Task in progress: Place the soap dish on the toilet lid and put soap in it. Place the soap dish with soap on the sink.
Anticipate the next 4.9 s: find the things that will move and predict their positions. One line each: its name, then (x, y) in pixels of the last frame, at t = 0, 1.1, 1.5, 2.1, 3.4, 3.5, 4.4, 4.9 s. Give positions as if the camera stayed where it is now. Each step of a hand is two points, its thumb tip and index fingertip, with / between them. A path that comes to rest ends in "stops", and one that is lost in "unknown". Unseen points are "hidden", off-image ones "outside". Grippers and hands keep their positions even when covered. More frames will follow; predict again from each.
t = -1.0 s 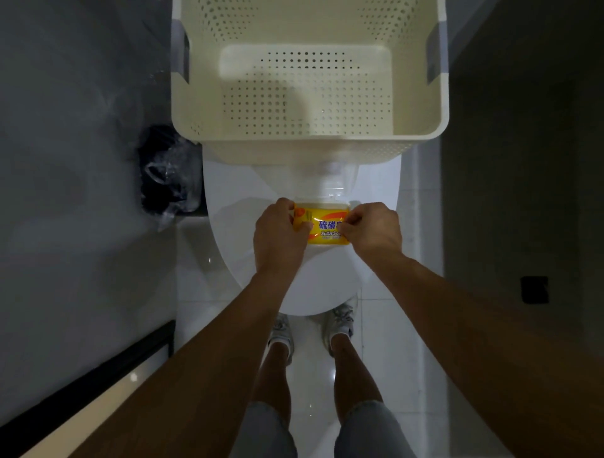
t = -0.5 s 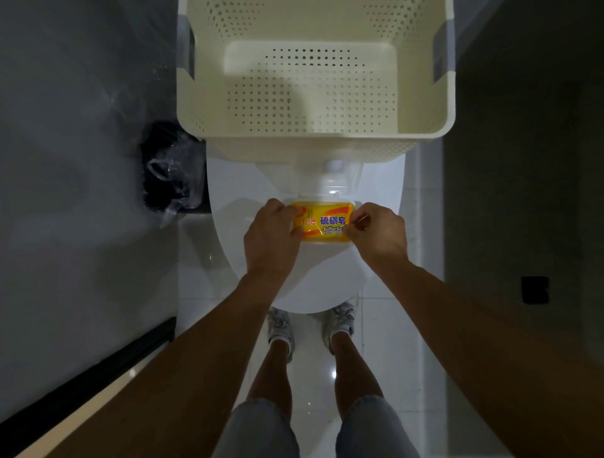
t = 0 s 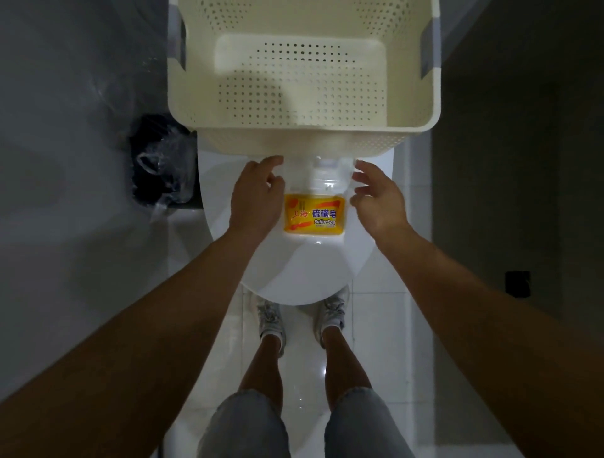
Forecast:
white soap dish with clear lid: (314, 212) (348, 186) hidden hidden hidden hidden outside outside
yellow wrapped soap bar: (314, 214) (348, 185) hidden hidden hidden hidden outside outside
left hand: (274, 177)/(280, 160) (310, 184)/(304, 155) unknown
right hand: (353, 197)/(351, 169) (385, 195)/(389, 194) unknown

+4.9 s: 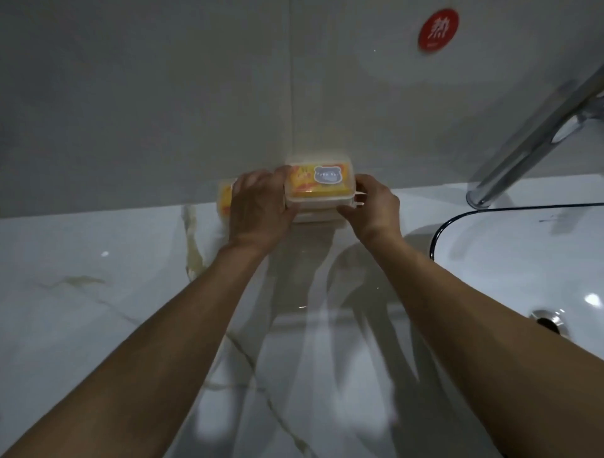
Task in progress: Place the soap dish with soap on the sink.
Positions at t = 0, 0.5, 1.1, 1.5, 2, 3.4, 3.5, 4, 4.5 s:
left hand: (296, 208)/(288, 171) (267, 211)/(253, 166) (246, 214)/(223, 189) (248, 216)/(221, 187) (302, 203)/(287, 186) (254, 221)/(246, 183) (253, 223)/(245, 184) (286, 219)/(276, 187) (294, 215)/(280, 180)
right hand: (337, 207)/(347, 183) (341, 210)/(352, 186) (338, 202)/(343, 201) (340, 209)/(352, 194) (341, 207)/(351, 193) (283, 231)/(284, 222) (298, 229)/(300, 229) (339, 221)/(348, 208) (343, 217)/(354, 202)

